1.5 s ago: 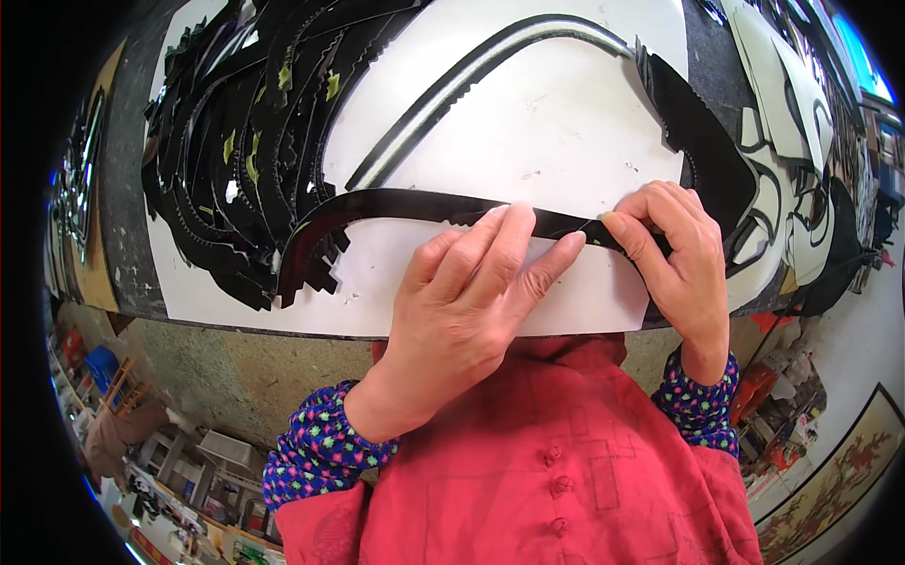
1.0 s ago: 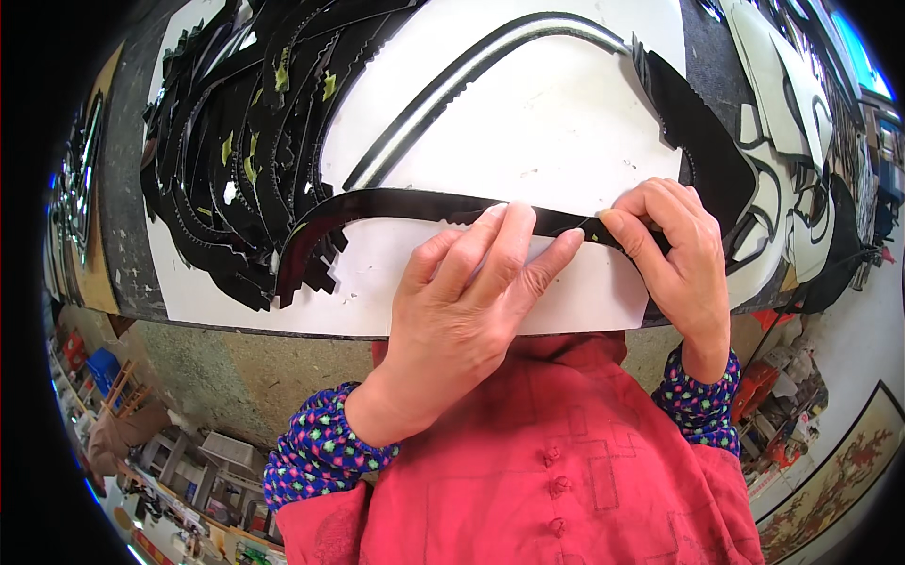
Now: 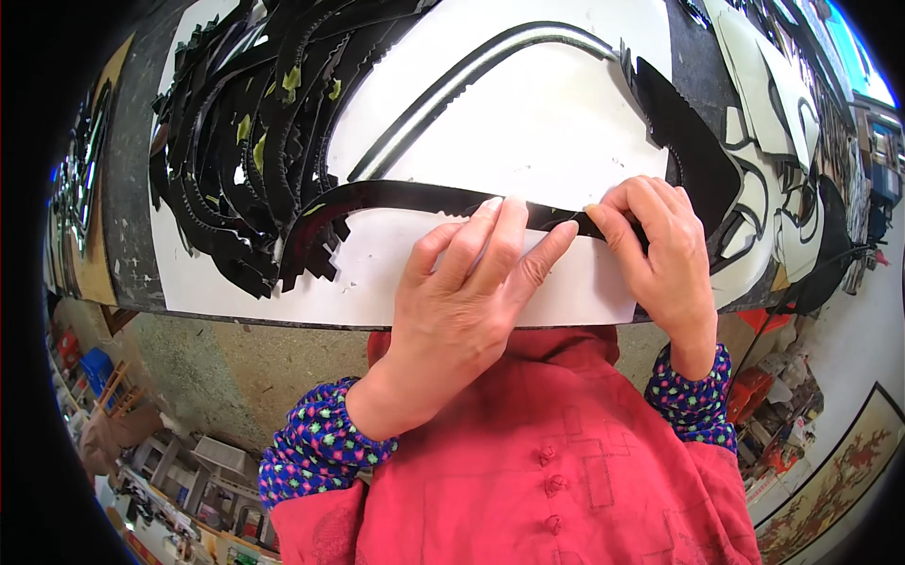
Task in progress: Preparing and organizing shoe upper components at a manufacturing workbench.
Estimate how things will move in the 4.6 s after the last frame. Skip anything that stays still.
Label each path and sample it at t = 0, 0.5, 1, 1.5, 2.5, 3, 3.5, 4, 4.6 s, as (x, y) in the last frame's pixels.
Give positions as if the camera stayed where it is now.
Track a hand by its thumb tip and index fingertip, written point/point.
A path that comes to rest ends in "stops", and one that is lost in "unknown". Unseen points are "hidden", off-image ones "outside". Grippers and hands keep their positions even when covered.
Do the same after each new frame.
curved glossy black strip: (414, 196) (404, 198) (405, 199) (405, 201) (405, 200) outside (68, 218) hidden hidden
V-shaped black shoe upper panel: (708, 168) (702, 176) (702, 171) (702, 171) (685, 183) hidden hidden (104, 172) (79, 252)
left hand: (509, 276)/(555, 221) (510, 282)/(542, 228) (501, 286)/(521, 242) (472, 274)/(509, 245) (540, 278)/(552, 226) unknown
right hand: (597, 210)/(615, 220) (602, 221)/(618, 220) (619, 166)/(626, 129) (557, 141)/(551, 75) (693, 184)/(735, 149) unknown

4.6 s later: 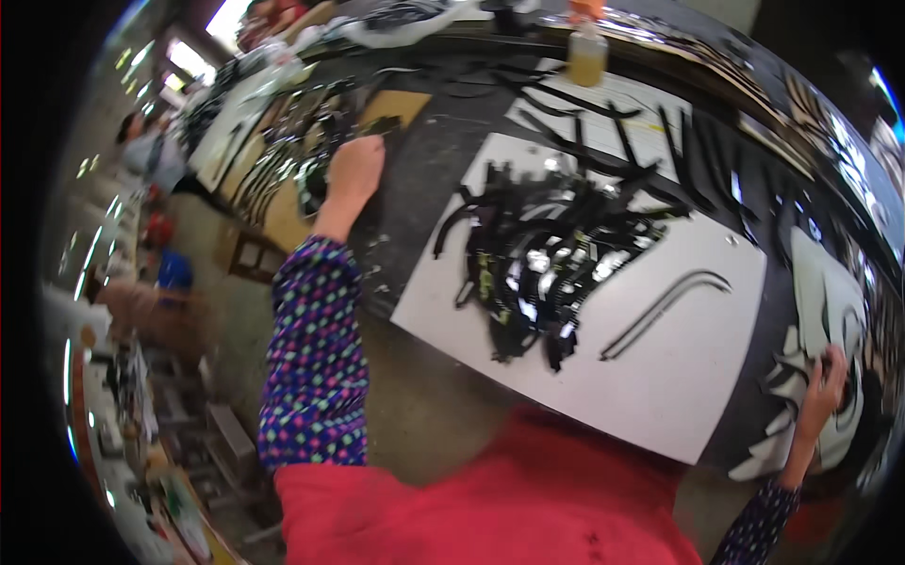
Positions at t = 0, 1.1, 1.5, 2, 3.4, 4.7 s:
curved glossy black strip: (325, 120) (348, 88) hidden hidden hidden hidden
V-shaped black shoe upper panel: (320, 184) (344, 138) stops
curved black strip with white backing: (663, 301) (663, 301) (663, 301) (663, 301) (663, 301) (637, 313)
left hand: (376, 146)/(376, 153) (350, 108)/(337, 100) (362, 90)/(353, 74) (372, 77)/(373, 60) (740, 385)/(739, 366) (631, 326)/(638, 323)
right hand: (823, 364)/(832, 347) (808, 384)/(815, 365) (806, 381)/(813, 361) (799, 361)/(807, 334) (780, 384)/(766, 373) (733, 372)/(734, 375)

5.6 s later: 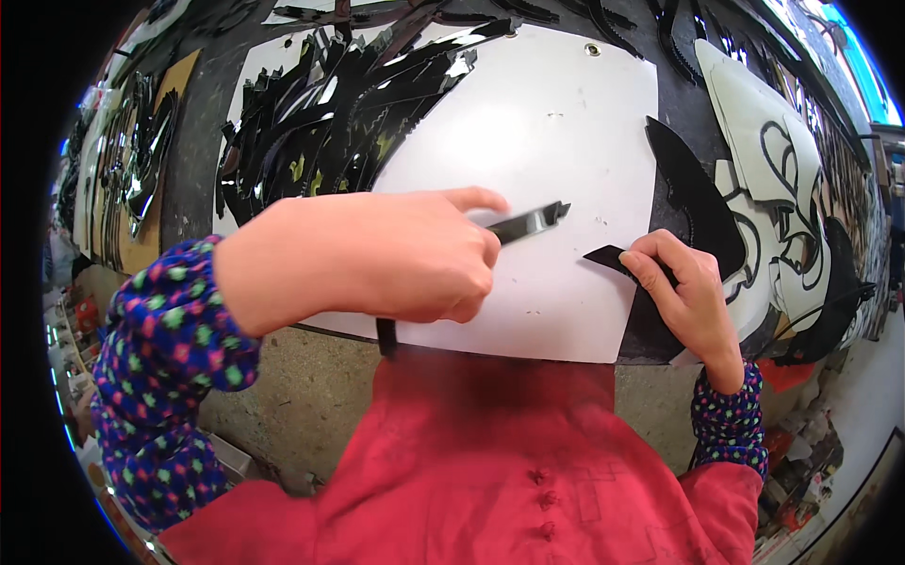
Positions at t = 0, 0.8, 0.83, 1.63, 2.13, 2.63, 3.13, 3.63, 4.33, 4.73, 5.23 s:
curved black strip with white backing: (424, 251) (449, 232) (449, 233) (449, 228) (449, 229) (446, 228) (447, 224) (443, 218) (446, 223) (460, 225) (463, 229)
V-shaped black shoe upper panel: (707, 219) (677, 181) (676, 182) (667, 181) (668, 180) (668, 178) (671, 177) (673, 175) (675, 180) (676, 179) (670, 188)
left hand: (431, 306)/(417, 300) (472, 265)/(512, 237) (473, 266)/(513, 239) (487, 270)/(520, 240) (485, 271)/(525, 245) (481, 266)/(523, 243) (478, 260)/(522, 239) (469, 254)/(521, 235) (481, 256)/(544, 232) (491, 259)/(545, 234) (508, 271)/(532, 246)
right hand: (630, 259)/(635, 258) (593, 266)/(603, 263) (594, 266)/(603, 263) (587, 252)/(598, 253) (589, 255)/(601, 257) (584, 248)/(596, 250) (581, 242)/(594, 246) (582, 237)/(595, 241) (580, 236)/(596, 243) (582, 239)/(599, 243) (577, 244)/(597, 251)

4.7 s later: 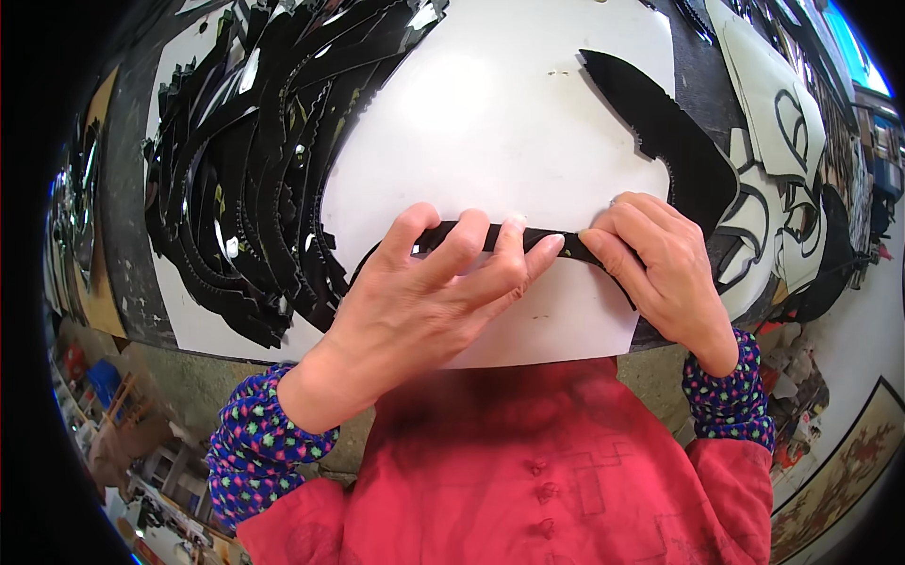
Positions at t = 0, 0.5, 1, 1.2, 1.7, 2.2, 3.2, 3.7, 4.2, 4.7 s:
curved black strip with white backing: (434, 237) (439, 240) (394, 254) (392, 251) (391, 251) (406, 239) (409, 237) (412, 237) (399, 244) (390, 240)
V-shaped black shoe upper panel: (701, 164) (694, 175) (687, 187) (687, 187) (687, 187) (687, 187) (688, 186) (699, 180) (719, 201) (715, 200)
left hand: (479, 272)/(543, 236) (501, 285)/(529, 253) (452, 294)/(483, 260) (451, 291)/(483, 257) (449, 289)/(474, 256) (459, 289)/(480, 255) (469, 291)/(528, 265) (467, 286)/(524, 246) (454, 289)/(515, 259) (455, 289)/(506, 257)
right hand: (589, 237)/(608, 240) (581, 242)/(606, 249) (622, 240)/(615, 212) (588, 208)/(576, 170) (552, 151)/(535, 85) (584, 236)/(584, 219) (577, 255)/(591, 252) (591, 275)/(570, 236) (571, 270)/(578, 229) (554, 210)/(589, 205)

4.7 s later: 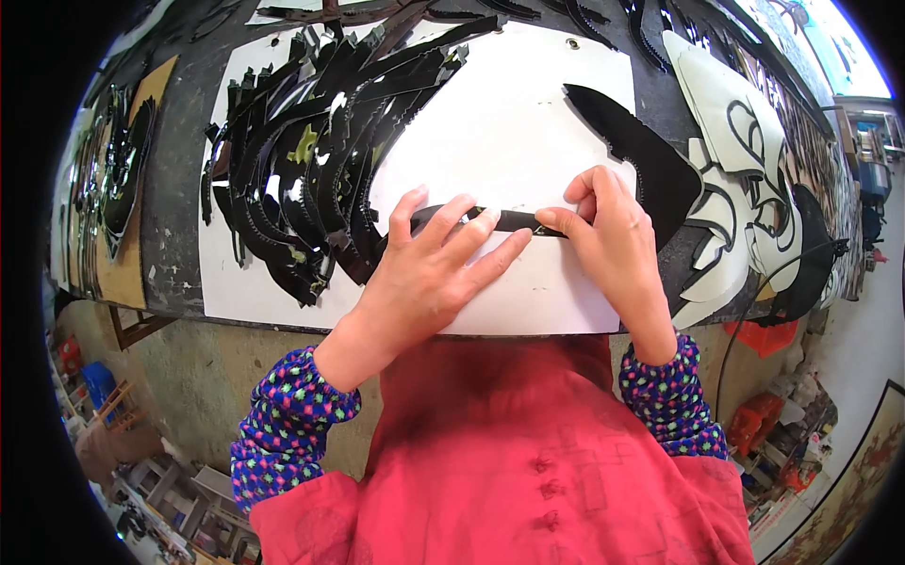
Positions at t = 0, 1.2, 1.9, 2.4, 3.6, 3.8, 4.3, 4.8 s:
curved black strip with white backing: (427, 218) (422, 229) (372, 2) hidden hidden hidden hidden hidden
V-shaped black shoe upper panel: (669, 172) (645, 171) hidden (131, 152) (110, 198) stops
V-shaped black shoe upper panel: hidden hidden hidden hidden (841, 156) (831, 153) (656, 216) (671, 224)
right hand: (555, 202)/(582, 199) (642, 143)/(667, 112) (824, 218)/(817, 176) (738, 184)/(735, 176) (836, 156)/(850, 154) (826, 204)/(842, 174) (746, 177)/(742, 159) (588, 246)/(595, 218)

